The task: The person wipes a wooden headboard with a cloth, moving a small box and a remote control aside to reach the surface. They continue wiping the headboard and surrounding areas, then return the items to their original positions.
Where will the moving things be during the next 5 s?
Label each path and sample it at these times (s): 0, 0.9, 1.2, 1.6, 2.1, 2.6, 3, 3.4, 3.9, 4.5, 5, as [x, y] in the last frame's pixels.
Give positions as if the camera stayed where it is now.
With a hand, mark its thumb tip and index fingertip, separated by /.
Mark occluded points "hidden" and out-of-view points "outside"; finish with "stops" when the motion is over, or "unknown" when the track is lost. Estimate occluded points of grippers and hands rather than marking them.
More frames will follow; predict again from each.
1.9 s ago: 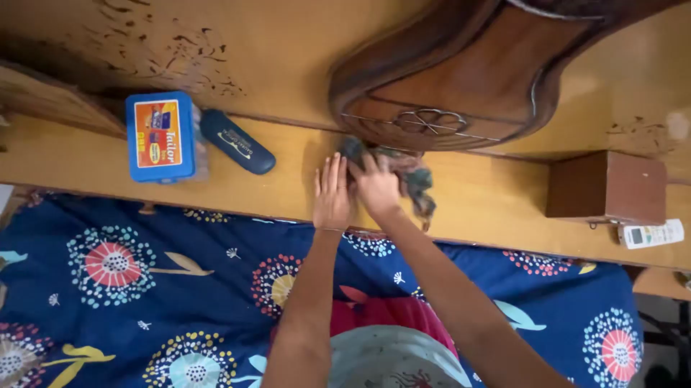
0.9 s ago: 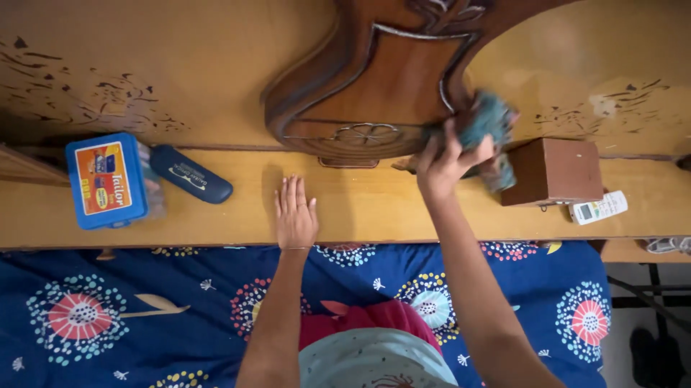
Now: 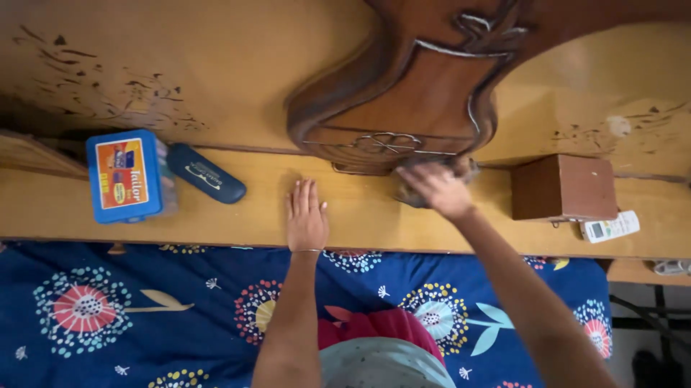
teal and brown patterned cloth: [432, 178] [448, 132] [381, 166] [372, 128] [376, 167] [415, 200] [492, 101] [484, 100] [493, 100] [424, 163] [477, 133]
left hand: [324, 203]/[311, 179] [325, 206]/[313, 185] [328, 206]/[314, 184] [332, 206]/[319, 186] [317, 207]/[310, 199] [312, 211]/[307, 205] [390, 162]/[394, 119] [408, 156]/[429, 100] [429, 146]/[447, 87] [404, 113]/[455, 67] [394, 116]/[441, 76]
right hand: [416, 188]/[402, 169] [452, 129]/[462, 112] [354, 181]/[328, 165] [345, 114]/[326, 82] [323, 175]/[322, 159] [371, 194]/[367, 177] [499, 89]/[560, 76] [479, 79]/[497, 74] [510, 54]/[534, 23] [460, 137]/[467, 127] [486, 126]/[509, 107]

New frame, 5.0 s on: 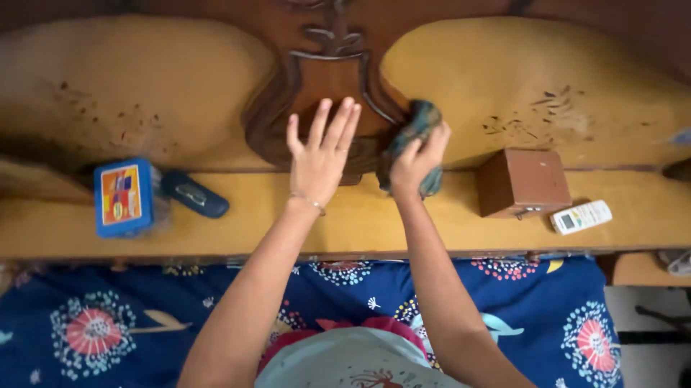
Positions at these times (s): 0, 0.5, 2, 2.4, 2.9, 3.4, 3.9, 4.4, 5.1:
teal and brown patterned cloth: [410, 145] [334, 219] [371, 220] [447, 213] [401, 220] [461, 212] [431, 248] [396, 236] [447, 242]
left hand: [330, 140]/[352, 106] [329, 138]/[354, 109] [343, 246]/[334, 221] [344, 223]/[328, 208] [365, 224]/[349, 210] [367, 225]/[351, 216] [364, 221]/[355, 210] [362, 228]/[357, 210] [410, 244]/[402, 225]
right hand: [417, 139]/[433, 120] [356, 180]/[360, 169] [365, 222]/[363, 197] [447, 211]/[458, 188] [401, 219]/[394, 196] [465, 212]/[475, 192] [429, 266]/[429, 239] [394, 248]/[394, 228] [442, 250]/[435, 227]

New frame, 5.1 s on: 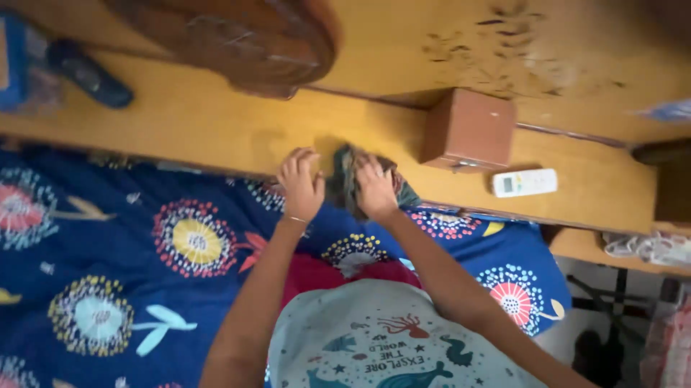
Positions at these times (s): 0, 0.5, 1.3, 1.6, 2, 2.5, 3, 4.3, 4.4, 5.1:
teal and brown patterned cloth: [367, 181] [490, 188] [509, 144] [447, 156] [425, 147] [427, 143] [434, 144] [450, 155] [449, 157] [442, 161]
brown wooden money box: [470, 130] [466, 131] [471, 141] [427, 140] [403, 160] [404, 162] [410, 160] [407, 150] [411, 152] [406, 154]
left hand: [323, 173]/[317, 150] [452, 169]/[443, 90] [429, 168]/[417, 132] [423, 133]/[403, 116] [394, 148]/[383, 120] [389, 153]/[382, 128] [391, 155]/[382, 134] [391, 153]/[379, 129] [393, 154]/[380, 128] [409, 168]/[400, 111]
right hand: [361, 188]/[359, 163] [508, 185]/[531, 173] [519, 153]/[532, 127] [461, 160]/[469, 141] [402, 148]/[408, 128] [404, 150]/[403, 133] [411, 152]/[411, 138] [451, 150]/[449, 136] [448, 149]/[446, 135] [454, 150]/[440, 150]

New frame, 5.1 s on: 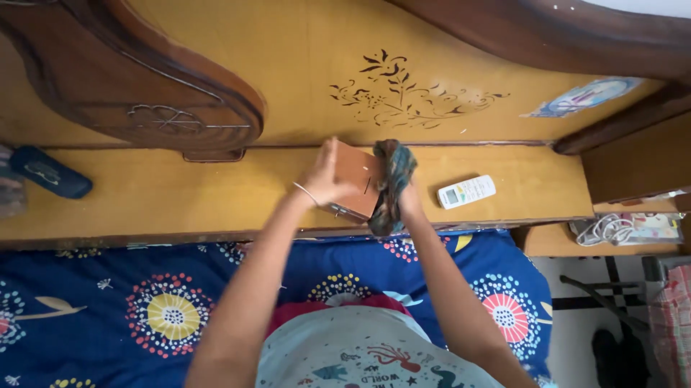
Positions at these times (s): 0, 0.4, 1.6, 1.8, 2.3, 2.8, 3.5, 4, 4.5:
teal and brown patterned cloth: [392, 181] [383, 204] [348, 207] [352, 192] [328, 185] [323, 183] [304, 172] [294, 170] [292, 165]
brown wooden money box: [354, 181] [337, 184] [293, 183] [276, 174] [268, 174] [268, 175] [253, 176] [245, 180] [251, 178]
left hand: [357, 192]/[340, 145] [331, 229]/[343, 166] [301, 229]/[321, 168] [279, 217]/[314, 174] [277, 213]/[272, 137] [276, 215]/[272, 142] [275, 213]/[255, 137] [250, 217]/[250, 150] [252, 220]/[255, 150]
right hand: [399, 169]/[389, 171] [379, 172]/[370, 174] [334, 200]/[332, 180] [345, 180]/[340, 171] [305, 171]/[304, 153] [307, 162]/[297, 155] [311, 179]/[304, 180] [283, 164]/[282, 161] [285, 157]/[280, 147]

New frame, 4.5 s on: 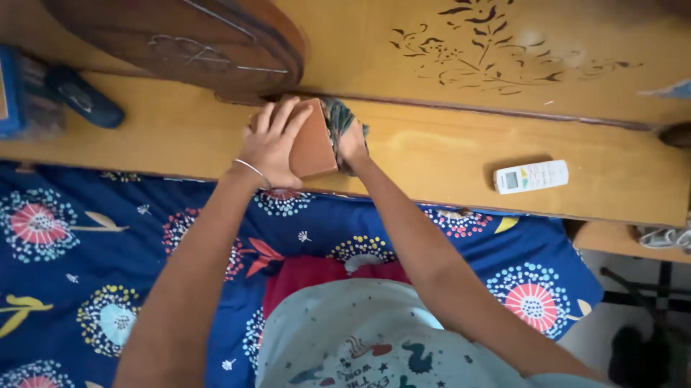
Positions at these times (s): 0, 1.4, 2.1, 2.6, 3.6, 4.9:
teal and brown patterned cloth: [342, 127] [327, 149] [387, 129] [312, 159] [348, 166] [358, 27]
brown wooden money box: [298, 139] [143, 115] stops
left hand: [293, 185]/[307, 108] [198, 183]/[166, 142] [309, 182]/[280, 145] [295, 175]/[259, 142] [274, 176]/[253, 145] [271, 162]/[248, 129]
right hand: [336, 116]/[333, 105] [328, 141]/[334, 134] [379, 126]/[376, 114] [300, 191]/[293, 161] [338, 191]/[330, 164] [357, 66]/[374, 1]

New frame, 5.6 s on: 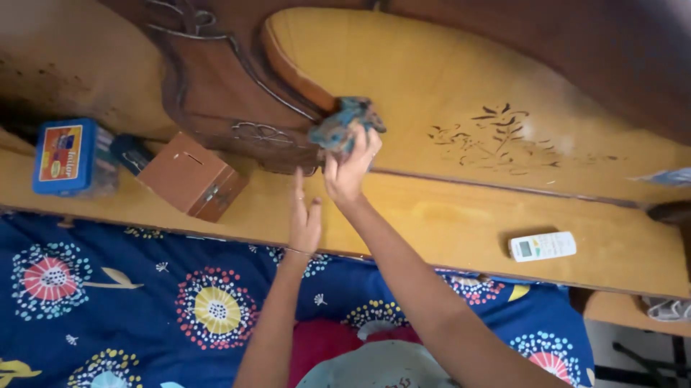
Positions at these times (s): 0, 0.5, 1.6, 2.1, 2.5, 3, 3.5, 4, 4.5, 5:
teal and brown patterned cloth: [345, 125] [321, 191] outside outside outside outside [613, 32] [629, 160] [322, 72] [394, 168]
left hand: [316, 198]/[298, 170] [296, 255]/[283, 227] [297, 123]/[223, 41] [369, 19]/outside outside outside outside [329, 120]/[300, 59] [283, 164]/[262, 114] [375, 218]/[379, 191]
right hand: [333, 150]/[360, 127] [309, 186]/[324, 179] outside [677, 67]/outside [444, 24]/outside outside [552, 61]/[625, 1] [589, 141]/[618, 142] [301, 125]/[296, 84] [395, 183]/[375, 167]

